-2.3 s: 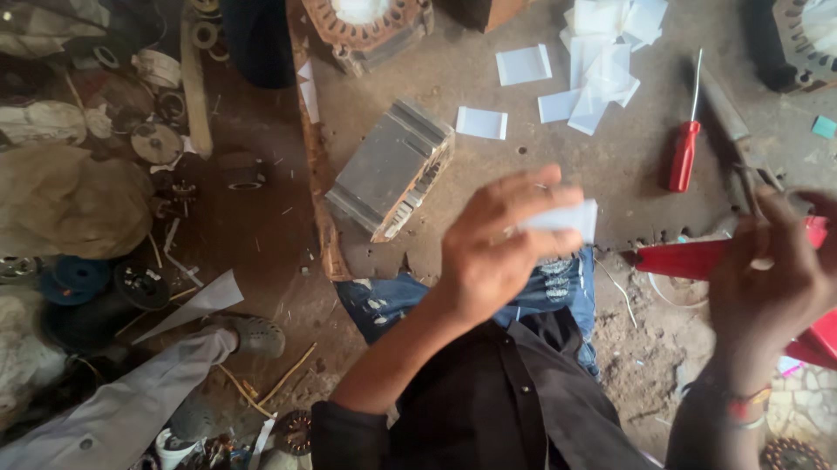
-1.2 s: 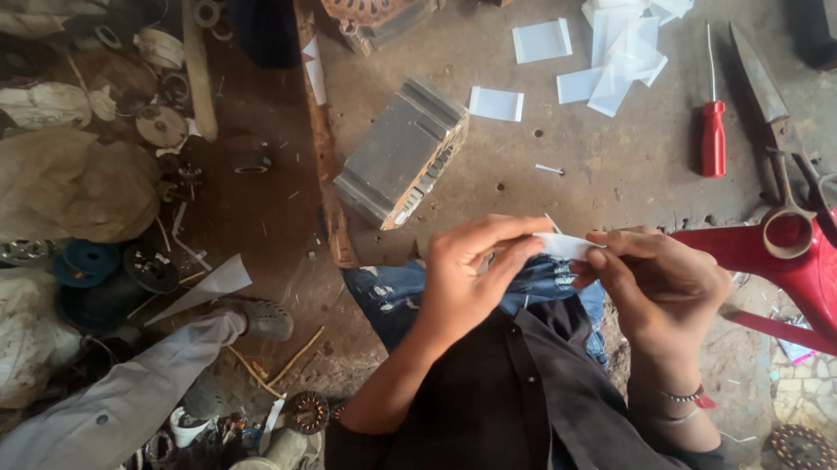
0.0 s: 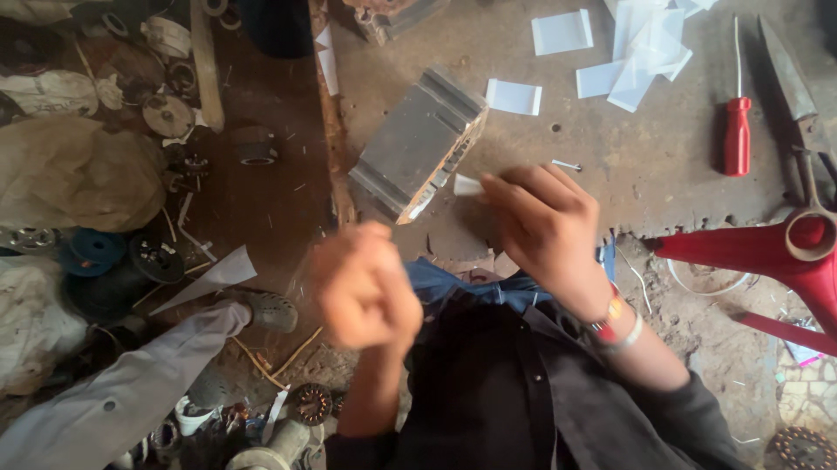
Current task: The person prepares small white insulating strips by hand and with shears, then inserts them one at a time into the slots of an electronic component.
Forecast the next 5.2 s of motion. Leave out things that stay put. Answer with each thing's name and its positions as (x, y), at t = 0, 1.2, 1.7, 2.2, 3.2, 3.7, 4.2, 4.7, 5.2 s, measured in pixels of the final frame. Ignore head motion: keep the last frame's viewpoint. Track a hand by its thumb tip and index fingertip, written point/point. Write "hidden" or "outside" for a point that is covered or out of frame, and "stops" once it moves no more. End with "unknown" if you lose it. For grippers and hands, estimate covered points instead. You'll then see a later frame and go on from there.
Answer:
large metal shears: (807, 141) (807, 141) (807, 141) (807, 141) (730, 270) (615, 287) (610, 294) stops
white insulating strip: (468, 187) (445, 181) (437, 180) hidden hidden hidden hidden hidden hidden
white insulating strip: (632, 84) (632, 84) (632, 84) (632, 84) (588, 155) (591, 160) (574, 161) (560, 169) (582, 182)
left hand: (383, 240)/(373, 232) (318, 199)/(368, 121) (316, 203)/(365, 126) (384, 246)/(361, 224) (609, 150)/(605, 98) (570, 147)/(567, 145) (572, 159)/(560, 159) (567, 169)/(580, 146) (582, 191)/(594, 162)
right hand: (499, 202)/(484, 181) (461, 174)/(490, 179) (447, 176)/(486, 180) (643, 240)/(641, 222) (692, 332)/(645, 304) (637, 355)/(573, 313) (632, 358)/(574, 320) (619, 358)/(578, 330) (608, 353)/(577, 325)

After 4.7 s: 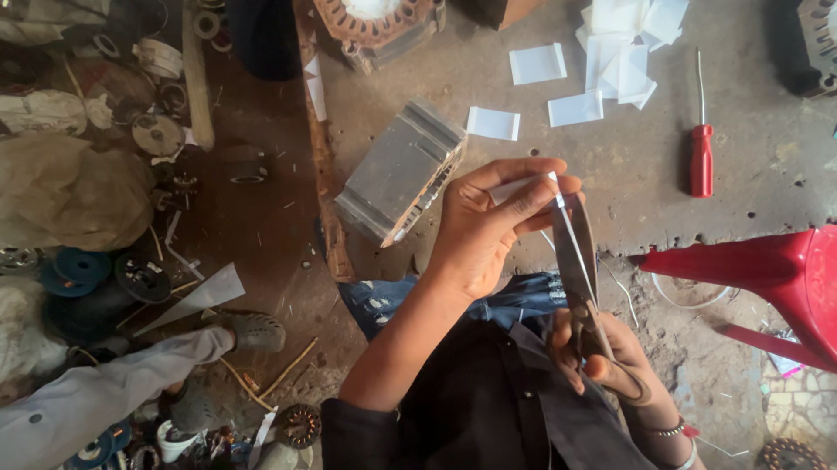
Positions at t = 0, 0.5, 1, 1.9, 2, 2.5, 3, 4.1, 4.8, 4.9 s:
large metal shears: (583, 307) (584, 306) (585, 302) (590, 296) (587, 298) (586, 307) (580, 300) (767, 163) stops
white insulating strip: (539, 187) (559, 199) (569, 194) (565, 180) (565, 182) (572, 207) (570, 199) (584, 255) (533, 279) (530, 279)
left hand: (544, 187)/(555, 165) (558, 207)/(568, 180) (561, 205)/(572, 180) (548, 176)/(576, 152) (554, 183)/(572, 158) (562, 214)/(572, 194) (562, 210)/(573, 189) (573, 274)/(578, 247) (518, 282)/(508, 270) (507, 279)/(499, 270)
right hand: (599, 368)/(561, 342) (588, 364)/(560, 336) (585, 366)/(565, 345) (606, 362)/(563, 334) (596, 362)/(561, 336) (586, 363)/(561, 337) (566, 353)/(565, 338) (611, 260)/(615, 255) (549, 306)/(544, 282) (524, 291)/(525, 260)

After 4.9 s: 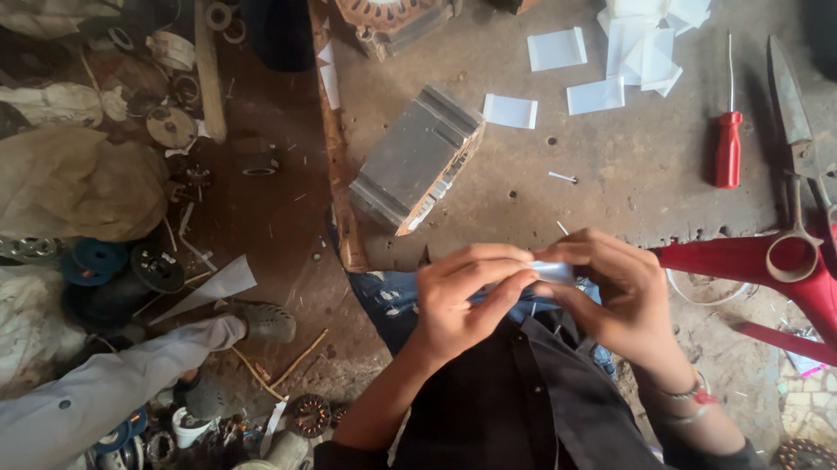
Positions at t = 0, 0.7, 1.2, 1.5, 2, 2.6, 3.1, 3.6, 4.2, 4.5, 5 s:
large metal shears: (802, 157) (802, 157) (802, 157) (802, 157) (802, 157) (802, 157) (802, 157) (760, 291) (618, 315) (617, 319) (614, 302)
gray metal stator block: (416, 159) (416, 159) (431, 159) (431, 162) (428, 161) (424, 153) (430, 169) stops
white insulating strip: (551, 272) (476, 172) (480, 179) (472, 176) (471, 166) hidden hidden hidden hidden hidden hidden
white insulating strip: (595, 95) (595, 95) (595, 95) (595, 95) (595, 95) (595, 95) (595, 95) (632, 128) (602, 190) (606, 196) (590, 193)
left hand: (526, 271)/(519, 262) (335, 150)/(348, 143) (432, 139)/(431, 118) (435, 138)/(436, 123) (414, 134)/(427, 126) (394, 119)/(409, 104) (629, 166)/(654, 140) (613, 146)/(594, 146) (592, 193)/(604, 162) (596, 205)/(610, 182) (599, 189)/(616, 152)
right hand: (543, 284)/(545, 253) (491, 174)/(488, 171) (474, 203)/(487, 180) (499, 199)/(485, 178) (488, 163)/(509, 175) (537, 234)/(542, 217) (800, 285)/(805, 261) (704, 340)/(686, 313) (626, 374)/(578, 342) (613, 373)/(582, 342) (585, 354)/(586, 342)

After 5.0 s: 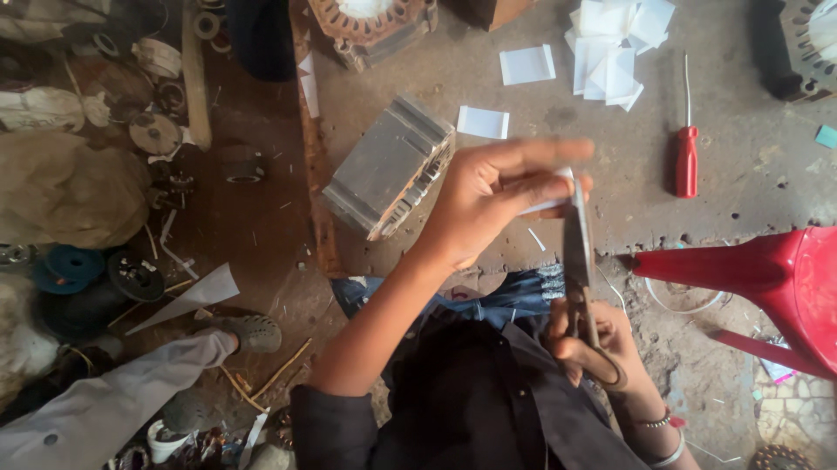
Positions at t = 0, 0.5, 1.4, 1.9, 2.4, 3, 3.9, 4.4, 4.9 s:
large metal shears: (579, 298) (585, 313) (587, 313) (582, 293) (762, 161) (748, 147) stops
gray metal stator block: (388, 166) (388, 166) (388, 166) (388, 166) (388, 166) (388, 166) (388, 166) (399, 168) (403, 187)
white insulating strip: (552, 193) (568, 189) (583, 200) (584, 183) (575, 231) (572, 242) (528, 283) (538, 261) (445, 218)
left hand: (560, 189)/(576, 154) (562, 179)/(563, 172) (571, 205)/(584, 187) (575, 187)/(587, 174) (574, 243)/(575, 246) (547, 259)/(553, 231) (517, 283)/(507, 273) (385, 217)/(387, 167) (450, 158)/(425, 167)
right hand: (557, 351)/(558, 340) (575, 365)/(558, 341) (563, 358)/(564, 346) (547, 338)/(555, 324) (782, 240)/(785, 208) (609, 244)/(617, 242) (534, 305)/(539, 272) (541, 267)/(563, 248) (468, 226)/(465, 221)

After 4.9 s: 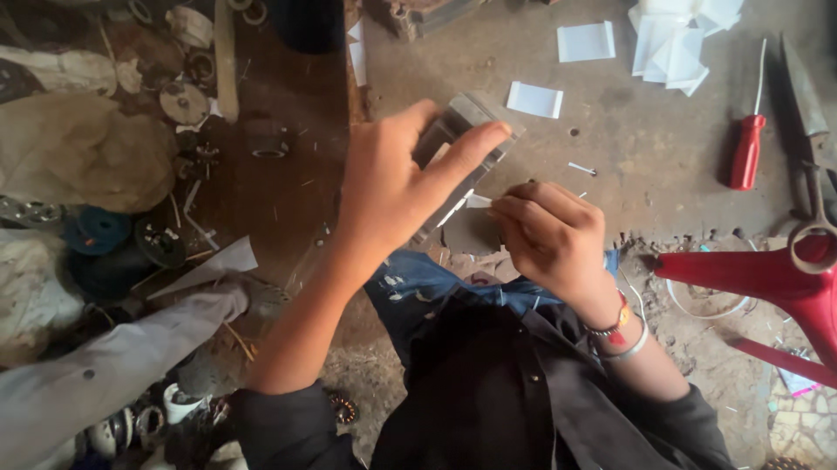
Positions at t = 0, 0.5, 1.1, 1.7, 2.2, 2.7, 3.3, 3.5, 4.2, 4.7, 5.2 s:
large metal shears: (816, 146) (816, 146) (816, 146) (816, 146) (816, 146) (816, 146) (816, 146) (816, 146) (804, 245) (665, 288) (623, 300)
gray metal stator block: (451, 159) (442, 152) (466, 127) (466, 136) (453, 140) (459, 138) (454, 137) (458, 131) stops
white insulating strip: (479, 201) (460, 202) (461, 193) (461, 201) (466, 200) (468, 199) hidden hidden hidden hidden hidden
white insulating strip: hidden hidden hidden hidden hidden hidden hidden hidden (653, 79) (650, 148) (619, 183)
left hand: (496, 135)/(466, 146) (462, 132)/(423, 114) (415, 134)/(419, 130) (408, 164)/(421, 129) (466, 203)/(395, 150) (465, 197)/(396, 144) (455, 203)/(384, 160) (479, 256)/(454, 247) (638, 121)/(656, 98) (634, 152)/(637, 140) (609, 186)/(624, 166)
right hand: (500, 211)/(499, 205) (476, 207)/(475, 200) (470, 194)/(491, 193) (475, 192)/(487, 190) (479, 200)/(489, 196) (486, 200)/(494, 195) (579, 210)/(566, 206) (801, 213)/(811, 193) (723, 290)/(752, 265) (662, 358)/(610, 322) (624, 360)/(590, 335)

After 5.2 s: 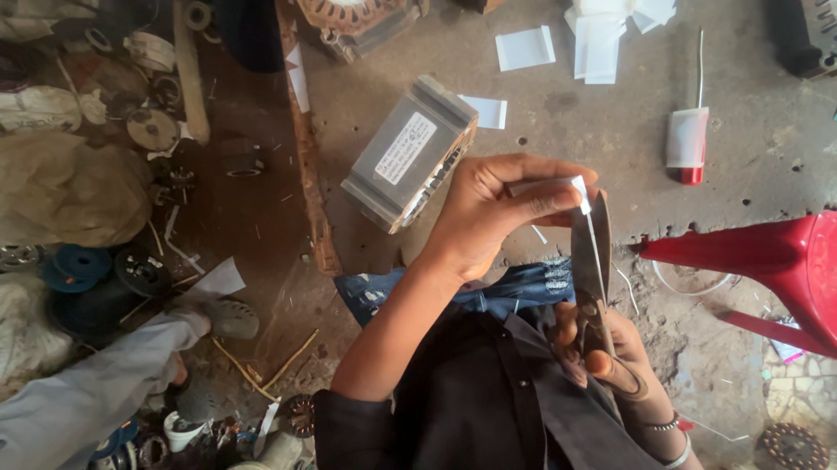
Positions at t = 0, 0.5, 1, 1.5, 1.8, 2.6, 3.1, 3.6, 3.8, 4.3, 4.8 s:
large metal shears: (592, 307) (584, 296) (607, 297) (579, 297) (576, 301) (581, 296) (795, 168) (791, 138) stops
white insulating strip: (578, 192) (590, 196) (572, 176) (577, 179) (572, 183) (588, 187) (559, 186) (532, 188) (558, 188) (562, 229) (558, 261)
white insulating strip: (687, 137) (687, 137) (687, 137) (687, 137) (687, 137) (687, 137) (687, 137) (678, 108) (692, 47) (656, 71) (656, 71)
left hand: (568, 196)/(581, 174) (575, 198)/(589, 179) (566, 173)/(562, 159) (562, 178)/(577, 156) (559, 190)/(572, 167) (577, 196)/(591, 177) (561, 193)/(576, 172) (535, 189)/(543, 174) (548, 195)/(554, 182) (570, 264)/(567, 234) (533, 275)/(539, 255)
right hand: (600, 364)/(568, 338) (562, 347)/(562, 331) (587, 347)/(576, 324) (583, 354)/(559, 334) (578, 353)/(558, 334) (558, 348)/(559, 331) (797, 242)/(799, 208) (711, 140)/(711, 141) (692, 77)/(699, 72) (600, 228)/(592, 239) (597, 261)/(592, 246)

